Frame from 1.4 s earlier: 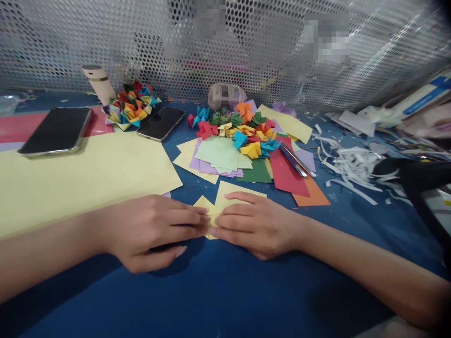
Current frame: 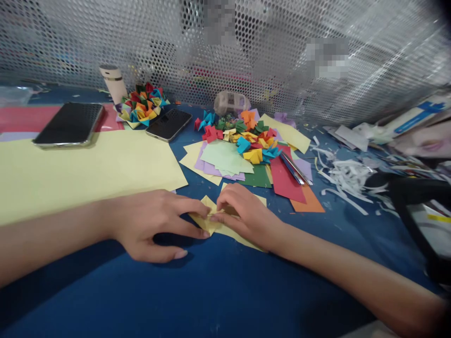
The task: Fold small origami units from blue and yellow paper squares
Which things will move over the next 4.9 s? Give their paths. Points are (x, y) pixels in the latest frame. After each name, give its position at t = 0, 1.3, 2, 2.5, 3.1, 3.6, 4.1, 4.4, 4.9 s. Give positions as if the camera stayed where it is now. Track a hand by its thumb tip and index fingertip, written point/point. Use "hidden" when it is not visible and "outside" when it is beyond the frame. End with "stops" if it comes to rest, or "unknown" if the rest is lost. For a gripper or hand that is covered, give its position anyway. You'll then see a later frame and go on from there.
left hand: (180, 250)/(208, 241) (183, 260)/(216, 240) (187, 240)/(215, 218) (207, 218)/(211, 203) (214, 206)/(208, 199) (212, 203)/(206, 197) (212, 214)/(206, 210) stops
right hand: (210, 215)/(218, 213) (243, 224)/(233, 229) (234, 223)/(227, 225) (233, 215)/(238, 225) (221, 223)/(228, 213) (221, 221)/(218, 209) (221, 222)/(216, 215) (223, 222)/(219, 219) (220, 226)/(218, 215)

